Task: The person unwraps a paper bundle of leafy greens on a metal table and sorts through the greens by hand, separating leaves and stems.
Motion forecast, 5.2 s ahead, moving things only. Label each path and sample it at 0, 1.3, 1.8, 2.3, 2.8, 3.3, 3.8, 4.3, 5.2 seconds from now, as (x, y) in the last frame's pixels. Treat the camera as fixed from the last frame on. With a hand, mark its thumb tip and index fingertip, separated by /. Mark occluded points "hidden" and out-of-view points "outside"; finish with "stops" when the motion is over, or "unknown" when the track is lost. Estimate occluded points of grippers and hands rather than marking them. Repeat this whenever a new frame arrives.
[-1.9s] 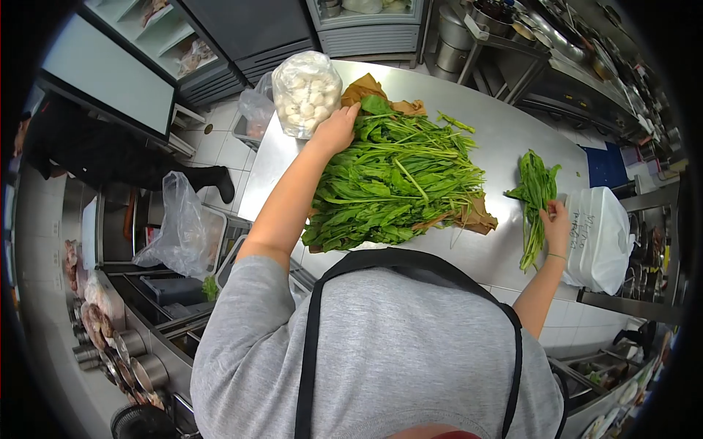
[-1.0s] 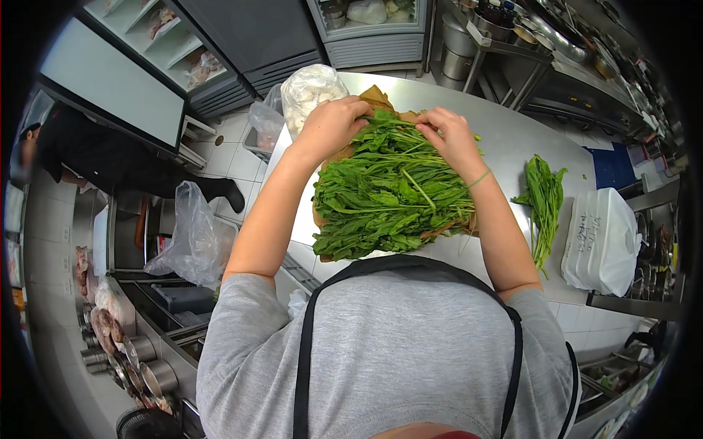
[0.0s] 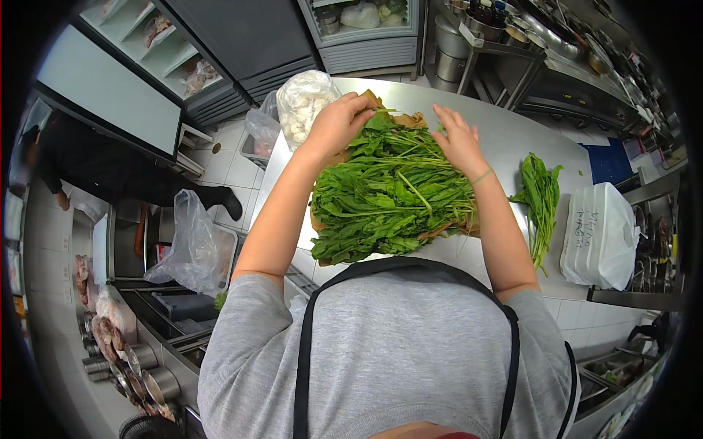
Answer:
left hand: (372, 113)/(369, 110) (403, 177)/(389, 174) (396, 171)/(385, 169) (379, 164)/(385, 135) (381, 136)/(386, 120) (381, 117)/(385, 102) (375, 117)/(364, 99) (370, 123)/(368, 118) (383, 188)/(382, 176)
right hand: (434, 132)/(437, 112) (435, 171)/(435, 167) (442, 165)/(439, 159) (427, 171)/(424, 158) (434, 161)/(434, 145) (423, 148)/(424, 131) (420, 151)/(422, 132) (438, 172)/(424, 165) (422, 175)/(418, 167)

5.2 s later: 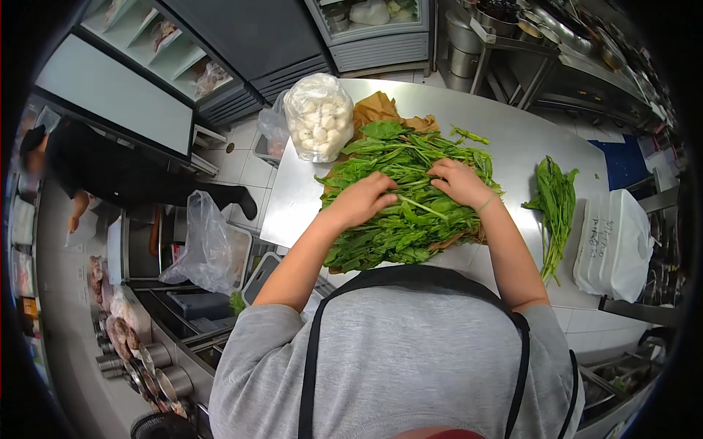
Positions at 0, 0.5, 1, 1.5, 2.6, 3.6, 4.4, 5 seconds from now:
left hand: (393, 198)/(392, 184) (367, 140)/(368, 130) (409, 201)/(405, 178) (405, 220)/(409, 194) (403, 175)/(409, 158) (361, 160)/(368, 151) (359, 163)/(359, 148) (351, 169)/(356, 156)
right hand: (433, 182)/(429, 174) (437, 185)/(433, 175) (444, 163)/(451, 155) (445, 182)/(447, 162) (466, 187)/(466, 168) (448, 180)/(453, 150) (447, 145)/(453, 129) (444, 146)/(448, 132)

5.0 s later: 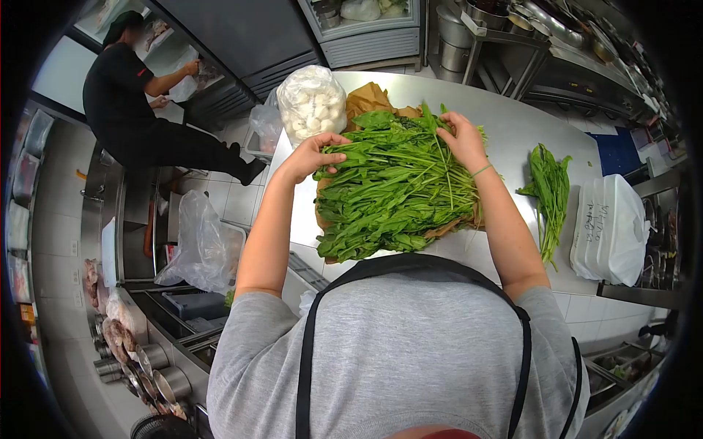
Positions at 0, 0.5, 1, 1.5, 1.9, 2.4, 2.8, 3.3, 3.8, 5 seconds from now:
bunch of long-stemmed greens: (368, 151) (353, 144) (320, 123) (434, 50) (499, 69) (557, 196) (550, 196) (550, 196) (550, 196) hidden
single green leaf with thin stem: hidden hidden hidden hidden hidden hidden hidden (428, 107) (580, 138) (499, 76)
left hand: (346, 157)/(349, 144) (338, 144)/(340, 134) (300, 121)/(306, 108) (380, 82)/(346, 10) (436, 153)/(443, 148) (351, 171)/(349, 166) (390, 164)/(387, 156) (363, 183)/(360, 176) (362, 187)/(360, 181) (358, 158)/(355, 139)
right hand: (437, 134)/(441, 120) (396, 160)/(400, 147) (361, 156)/(367, 98) (424, 23)/(406, 15) (517, 20)/(500, 7) (557, 171)/(561, 167) (465, 141)/(471, 139) (434, 132)/(439, 133) (574, 167)/(581, 168) (502, 87)/(499, 86)

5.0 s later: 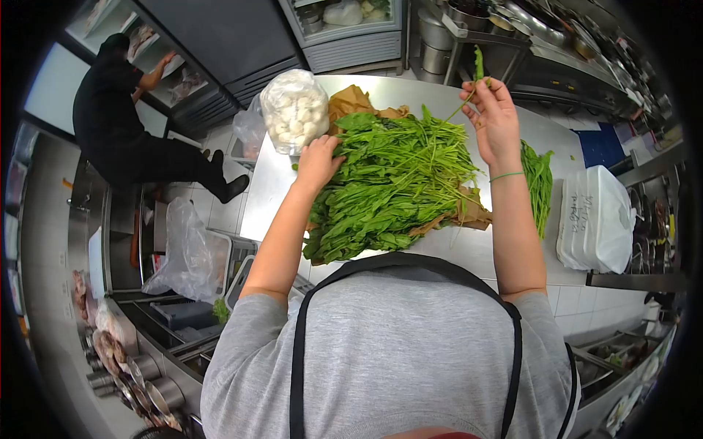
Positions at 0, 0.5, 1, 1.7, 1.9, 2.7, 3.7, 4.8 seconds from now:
single green leaf with thin stem: (478, 72) (477, 69) (435, 131) (546, 212) hidden hidden hidden hidden
leafy green sprig: hidden hidden hidden hidden hidden (319, 165) (306, 141) (368, 161)
left hand: (341, 159)/(338, 141) (426, 168)/(427, 147) (420, 152)/(424, 143) (330, 158)/(330, 135) (332, 170)/(327, 154) (314, 168)/(308, 153) (301, 155)/(300, 134) (385, 173)/(385, 129)
right hand: (480, 84)/(478, 83) (479, 79)/(476, 79) (444, 140)/(440, 132) (550, 219)/(553, 211) (525, 185)/(527, 171) (384, 167)/(380, 135) (379, 133)/(386, 107) (436, 156)/(436, 156)

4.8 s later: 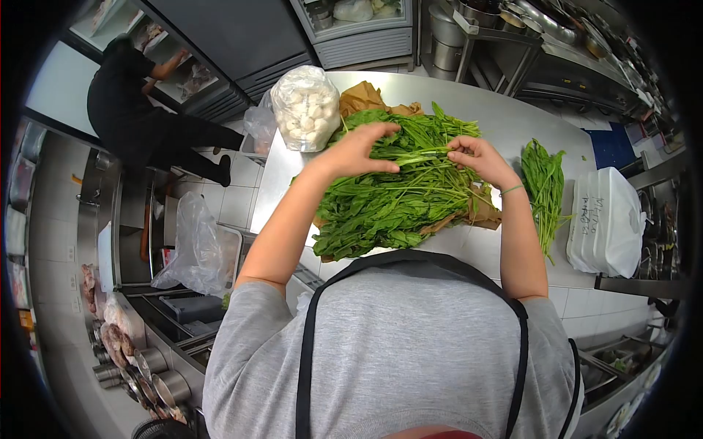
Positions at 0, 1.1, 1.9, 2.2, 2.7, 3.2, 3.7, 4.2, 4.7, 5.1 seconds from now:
leafy green sprig: (379, 159) (374, 166) (376, 126) (380, 139) (443, 123) (540, 189) (532, 187) stops
small leafy green stalk: hidden hidden hidden hidden hidden hidden hidden (330, 167) (394, 66) (561, 163)
left hand: (396, 170)/(397, 126) (405, 163)/(392, 161) (379, 126)/(378, 137) (392, 132)/(401, 117) (352, 116)/(340, 82) (358, 162)/(357, 142) (334, 168)/(328, 162) (336, 175)/(332, 168) (342, 162)/(339, 146) (359, 165)/(354, 157)
right hand: (448, 154)/(448, 154) (413, 162)/(414, 153) (424, 140)/(423, 138) (397, 141)/(388, 115) (505, 126)/(505, 116) (556, 219)/(567, 216) (395, 157)/(394, 148) (355, 173)/(346, 164) (441, 79)/(445, 71) (564, 185)/(572, 181)

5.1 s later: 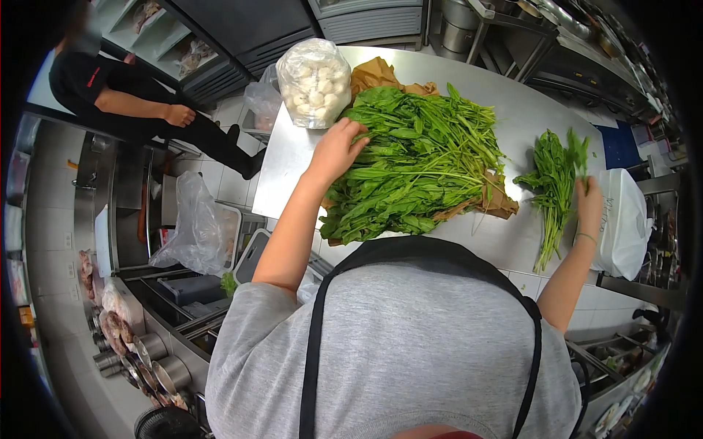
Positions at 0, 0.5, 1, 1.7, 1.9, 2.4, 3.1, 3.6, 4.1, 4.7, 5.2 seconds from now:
small leafy green stalk: (578, 159) (572, 177) (572, 177) (572, 177) (572, 177) (572, 177) (572, 177) (572, 177) (572, 177) hidden hidden
small bunch of green leaves: hidden hidden hidden (369, 106) (388, 118) (386, 128) (378, 104) (346, 99) (423, 107) (611, 155) (567, 176)
left hand: (372, 145)/(367, 136) (358, 128)/(359, 113) (338, 108)/(348, 98) (337, 113)/(339, 113) (371, 131)/(375, 132) (353, 120)/(356, 124) (354, 94)/(359, 105) (327, 82)/(335, 93) (422, 89)/(392, 85) (363, 162)/(359, 146) (348, 131)/(346, 121)
right hand: (577, 181)/(585, 178) (477, 149)/(480, 122) (420, 128)/(417, 111) (388, 115)/(385, 90) (410, 130)/(409, 120) (439, 161)/(439, 153) (413, 116)/(412, 114) (464, 122)/(466, 110) (424, 118)/(426, 88) (610, 164)/(615, 154) (480, 147)/(481, 122)

